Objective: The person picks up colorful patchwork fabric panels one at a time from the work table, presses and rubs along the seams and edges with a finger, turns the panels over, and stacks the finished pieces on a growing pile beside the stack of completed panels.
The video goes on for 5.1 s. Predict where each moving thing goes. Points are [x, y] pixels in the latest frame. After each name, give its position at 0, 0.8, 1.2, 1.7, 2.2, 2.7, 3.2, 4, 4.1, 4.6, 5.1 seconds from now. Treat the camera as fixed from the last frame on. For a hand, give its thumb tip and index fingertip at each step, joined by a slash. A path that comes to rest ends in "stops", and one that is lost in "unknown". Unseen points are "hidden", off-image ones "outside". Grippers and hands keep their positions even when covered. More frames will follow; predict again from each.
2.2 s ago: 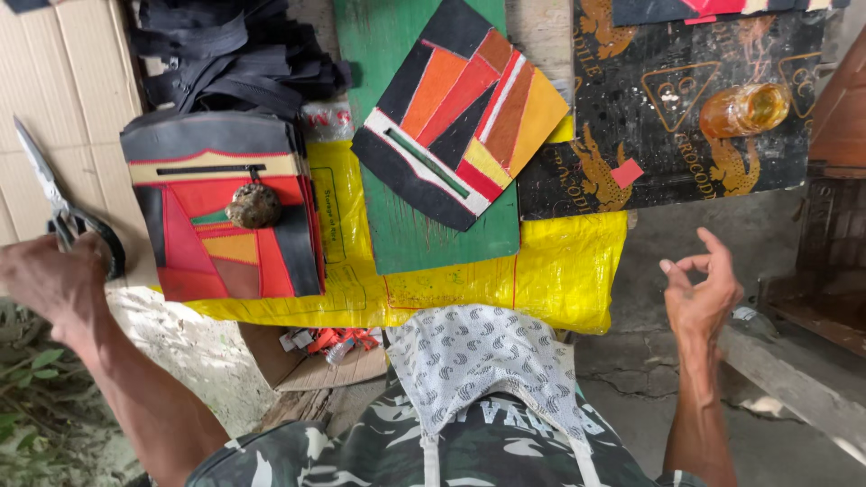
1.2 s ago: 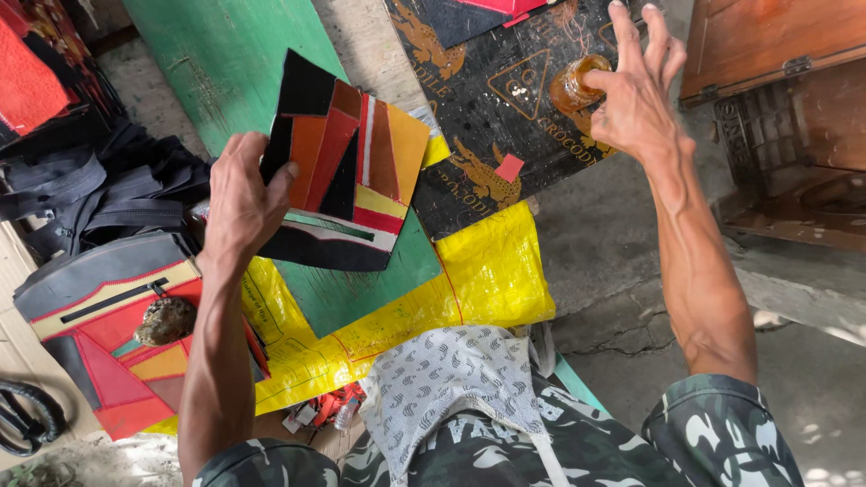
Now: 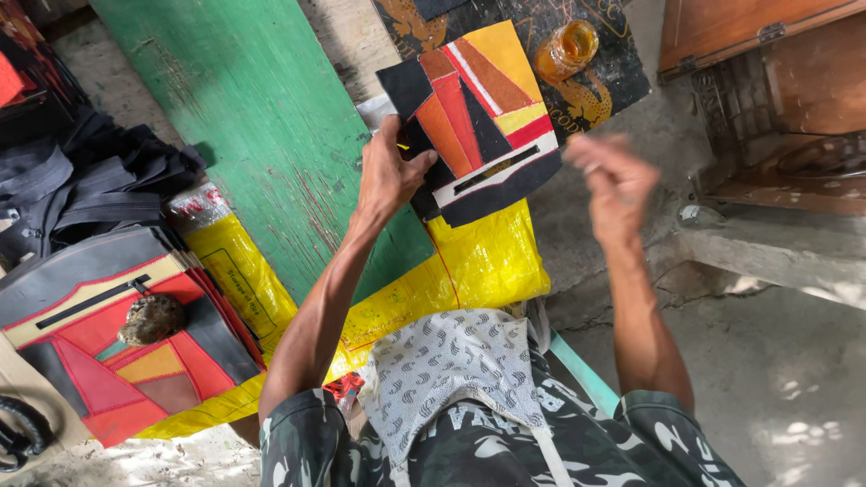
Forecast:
patchwork panel with white slot strip and yellow corner: [470, 122] [470, 128] [471, 126] [474, 118] [472, 115] [474, 114] [475, 112] [428, 107] [418, 123] [461, 161] [483, 188]
left hand: [430, 152]/[409, 133] [425, 151]/[407, 145] [428, 149]/[407, 145] [425, 145]/[405, 138] [420, 143]/[401, 132] [418, 140]/[398, 134] [421, 105]/[401, 80] [414, 115]/[417, 75] [403, 131]/[390, 59] [427, 209]/[421, 196] [461, 241]/[461, 236]
right hand: [587, 162]/[578, 141] [540, 221]/[532, 148] [504, 239]/[482, 171] [495, 234]/[479, 167] [487, 229]/[461, 172] [484, 234]/[445, 177] [621, 96]/[599, 68] [646, 58]/[616, 11] [638, 68]/[611, 14] [631, 84]/[598, 51] [529, 208]/[545, 129]

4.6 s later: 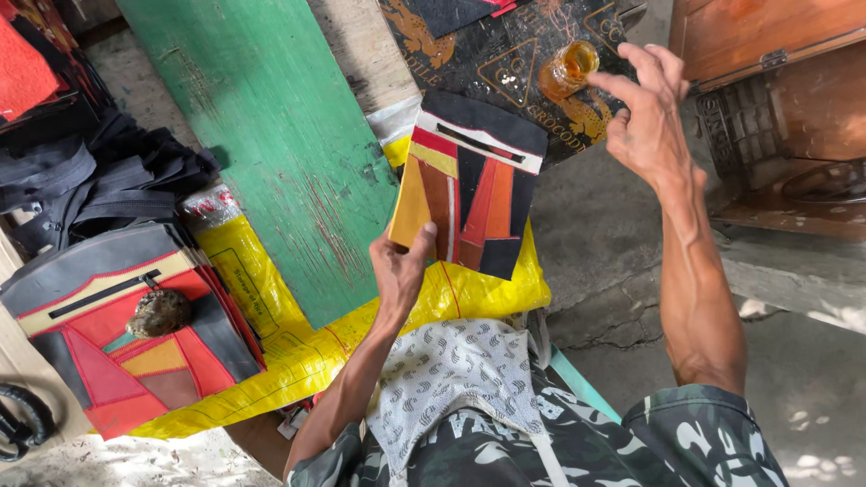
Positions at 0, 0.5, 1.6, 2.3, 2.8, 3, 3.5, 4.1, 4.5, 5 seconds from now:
patchwork panel with white slot strip and yellow corner: [468, 185] [488, 210] [489, 215] [493, 213] [497, 214] [495, 214] [494, 213] [488, 213] [492, 210] [456, 199]
left hand: [434, 229]/[429, 218] [465, 261]/[466, 256] [459, 266]/[467, 277] [457, 269]/[465, 270] [461, 268]/[466, 279] [455, 266]/[462, 271] [457, 267]/[464, 272] [458, 264]/[466, 276] [460, 265]/[460, 286] [413, 234]/[411, 224]
right hand: [627, 119]/[596, 90] [531, 231]/[547, 158] [523, 225]/[530, 153] [469, 253]/[449, 184] [467, 244]/[460, 172] [463, 263]/[442, 192] [464, 256]/[446, 198] [544, 209]/[537, 150] [480, 233]/[453, 178] [596, 155]/[605, 108]

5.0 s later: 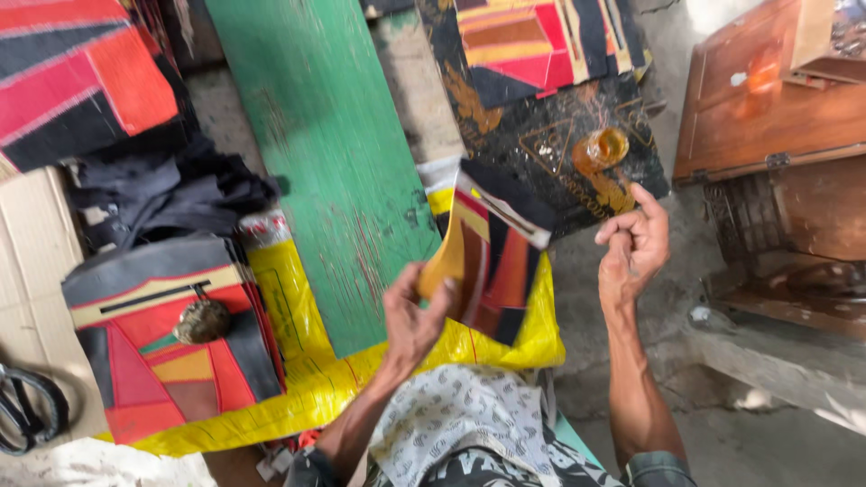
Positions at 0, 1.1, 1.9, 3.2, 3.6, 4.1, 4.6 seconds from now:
patchwork panel with white slot strip and yellow corner: [490, 253] [488, 23] [486, 63] stops
patchwork panel with tan slot strip and pink, black and red stripes: [70, 84] [70, 84] [87, 53] [374, 186] [393, 213] [499, 184] [511, 185]
left hand: [450, 280]/[448, 270] [434, 6]/outside [195, 95]/[175, 64] [359, 230]/[345, 214] [387, 216]/[381, 199] [500, 137]/[508, 111] [507, 145]/[524, 109]
right hand: [619, 231]/[631, 192] [638, 184]/[662, 151] [581, 191]/[588, 151] [652, 173]/[630, 147] [649, 165]/[623, 146] [658, 191]/[641, 153] [675, 214]/[667, 199]

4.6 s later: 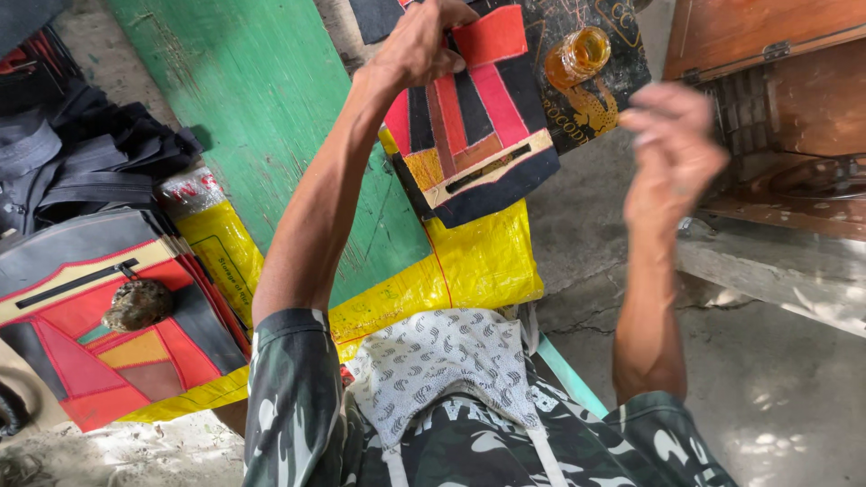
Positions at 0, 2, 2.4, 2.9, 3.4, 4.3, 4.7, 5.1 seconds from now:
right hand: [638, 136]/[627, 120] [494, 228]/[468, 168] [494, 243]/[454, 187] [490, 244]/[449, 192] [477, 253]/[457, 208] [476, 232]/[479, 190] [463, 227]/[468, 194] [461, 227]/[468, 192]

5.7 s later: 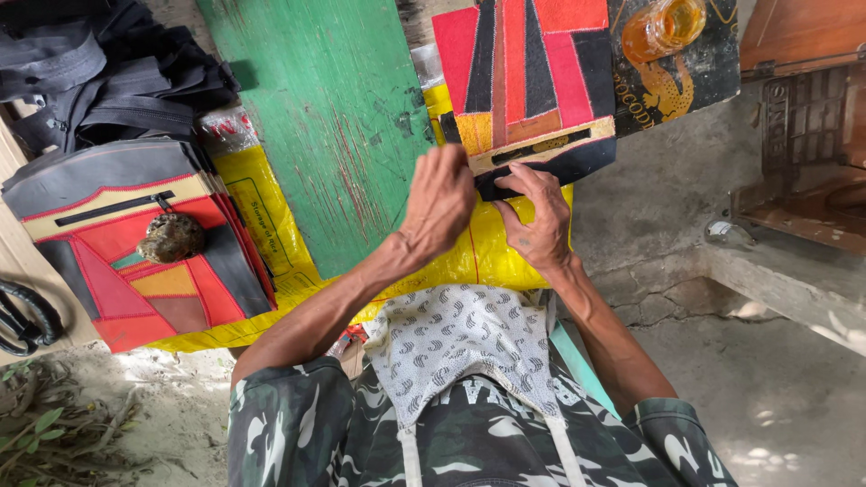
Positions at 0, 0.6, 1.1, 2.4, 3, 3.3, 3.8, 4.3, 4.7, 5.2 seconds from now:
patchwork panel with tan slot strip and pink, black and red stripes: [525, 89] [531, 88] [530, 85] [487, 82] [533, 154] [539, 164] [530, 160] [534, 161] stops
left hand: [465, 182]/[462, 174] [489, 55]/[492, 34] [499, 61]/[504, 9] [437, 112]/[402, 10] [502, 225]/[506, 219] [504, 235]/[507, 223] [507, 223]/[506, 224] stops
right hand: [498, 201]/[514, 164] [495, 206]/[492, 163] [504, 210]/[477, 179] [726, 64]/[705, 29] [711, 88]/[701, 39] [765, 94]/[748, 63] [582, 176]/[600, 90] [580, 175]/[587, 90] [537, 191]/[539, 108] [520, 202]/[512, 122]

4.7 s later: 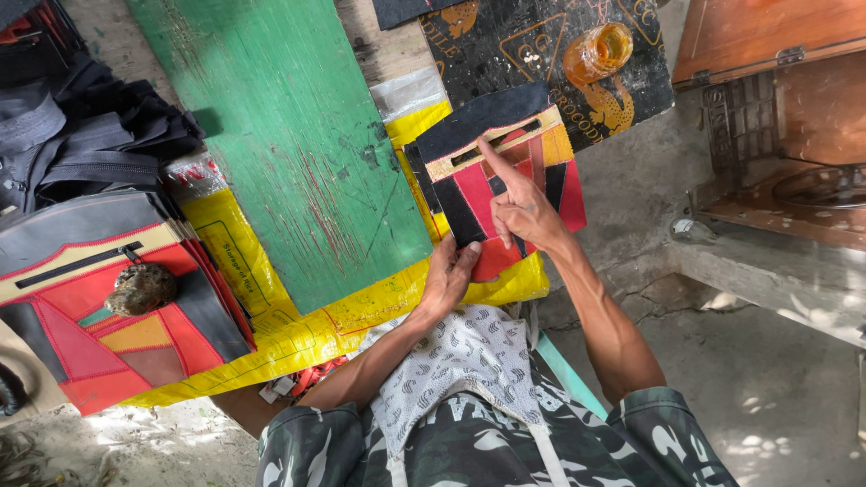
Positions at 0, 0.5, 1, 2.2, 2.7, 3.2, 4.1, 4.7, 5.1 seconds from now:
patchwork panel with tan slot strip and pink, black and red stripes: [499, 181] [501, 180] [503, 180] [501, 182] [497, 181] [500, 181] [505, 180] [487, 174] outside
left hand: [477, 243]/[480, 236] [478, 244]/[481, 238] [478, 243]/[479, 233] [477, 244]/[477, 240] [478, 245]/[480, 235] [478, 245]/[478, 243] [479, 242]/[481, 243] [461, 236]/[456, 227] outside
right hand: [503, 210]/[496, 133] [488, 222]/[472, 148] [492, 213]/[469, 141] [520, 190]/[506, 148] [546, 177]/[550, 114] [558, 176]/[550, 128] [493, 203]/[459, 148] [591, 142]/[587, 109] [637, 97]/[664, 46]

